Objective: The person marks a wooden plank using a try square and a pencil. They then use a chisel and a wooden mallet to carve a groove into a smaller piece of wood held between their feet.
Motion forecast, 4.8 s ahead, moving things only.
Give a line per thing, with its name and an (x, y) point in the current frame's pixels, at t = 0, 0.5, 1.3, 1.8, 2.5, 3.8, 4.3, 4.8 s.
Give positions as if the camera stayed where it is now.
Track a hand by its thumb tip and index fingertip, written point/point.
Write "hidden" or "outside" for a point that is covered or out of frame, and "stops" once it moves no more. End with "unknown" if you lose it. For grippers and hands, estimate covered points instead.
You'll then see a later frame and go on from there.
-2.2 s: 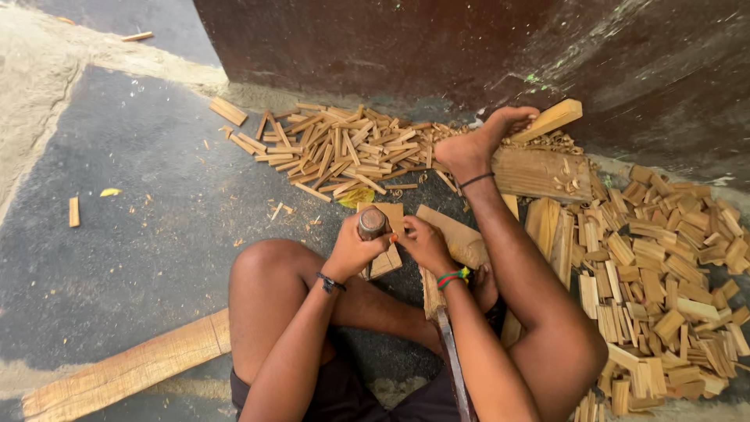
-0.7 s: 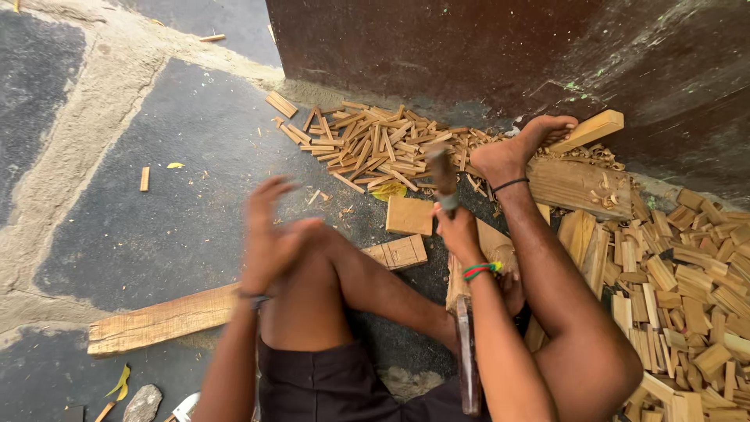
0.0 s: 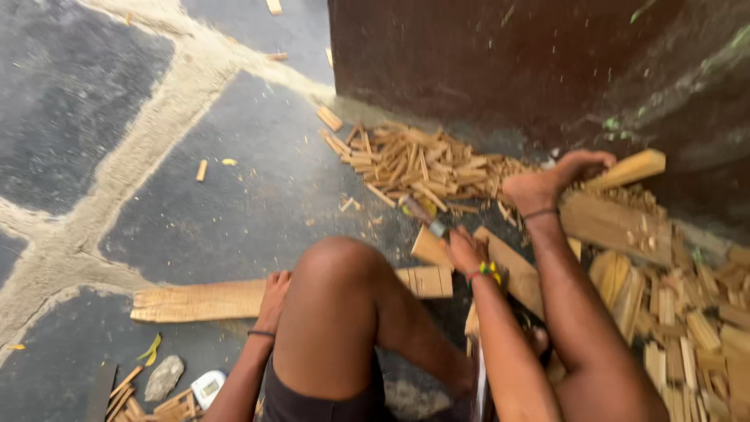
wooden-handled chisel: (436, 227) (434, 240) (516, 216) (655, 305) (537, 321) (395, 312) (388, 309) (393, 316)
wooden mallet: (477, 334) (477, 334) (477, 334) (477, 334) (477, 334) (477, 334) (477, 334) (471, 303)
long wooden plank: (275, 297) (258, 333) (274, 331) (277, 334) (272, 327) (274, 319) stops
left hand: (311, 299)/(311, 286) (302, 304)/(301, 290) (304, 322)/(299, 303) (287, 340)/(286, 308) (280, 342)/(282, 303) (397, 298)/(416, 290) (359, 266)/(383, 272) (370, 271)/(391, 277)
right hand: (447, 246)/(455, 241) (444, 255)/(451, 254) (500, 230)/(494, 226) (610, 294)/(595, 285) (506, 324)/(493, 323) (389, 356)/(404, 355) (464, 328)/(488, 320) (454, 328)/(484, 322)

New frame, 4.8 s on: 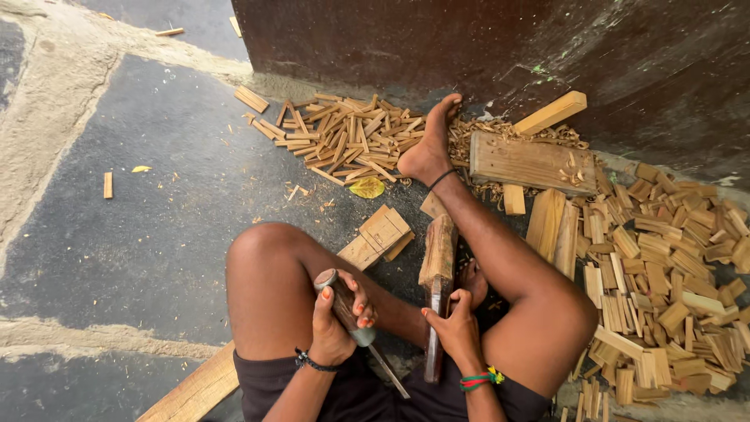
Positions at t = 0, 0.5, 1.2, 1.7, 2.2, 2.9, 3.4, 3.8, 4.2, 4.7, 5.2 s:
wooden-handled chisel: (360, 332) (347, 304) (395, 187) (408, 187) (407, 191) (415, 199) (399, 183) (408, 191) (415, 203) (409, 197) (397, 191)
wooden mallet: (437, 290) (461, 315) (513, 362) (545, 363) (556, 366) (561, 366) (548, 355) (520, 351) (533, 347) stops
left hand: (324, 289)/(349, 288) (302, 264)/(329, 261) (422, 187)/(407, 172) (431, 196)/(416, 186) (428, 203)/(416, 192) (438, 217)/(425, 200) (419, 182)/(422, 168) (430, 205)/(421, 185) (434, 218)/(422, 198) (430, 209)/(415, 197) (419, 197)/(408, 191)
right hand: (424, 309)/(452, 296) (463, 361)/(480, 365) (516, 397)/(543, 373) (522, 402)/(543, 381) (532, 403)/(552, 379) (538, 409)/(559, 382) (529, 390)/(549, 366) (521, 386)/(543, 362) (521, 388)/(543, 362) (521, 389)/(544, 373) (525, 395)/(547, 380)

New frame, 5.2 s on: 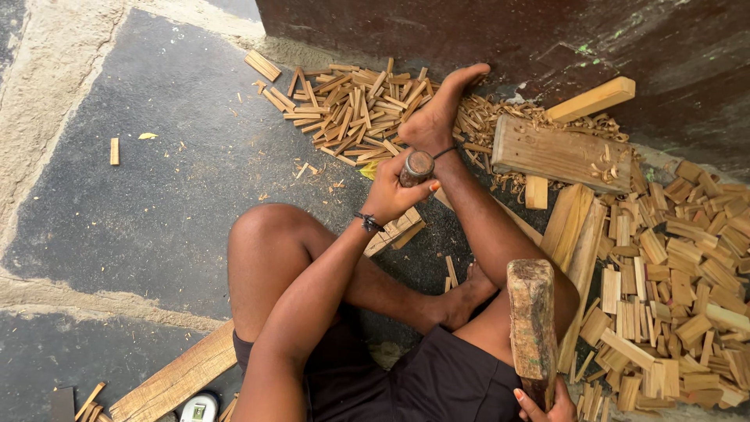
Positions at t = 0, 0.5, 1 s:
left hand: (436, 183)/(425, 175) (447, 189)/(442, 179) (437, 165)/(427, 149)

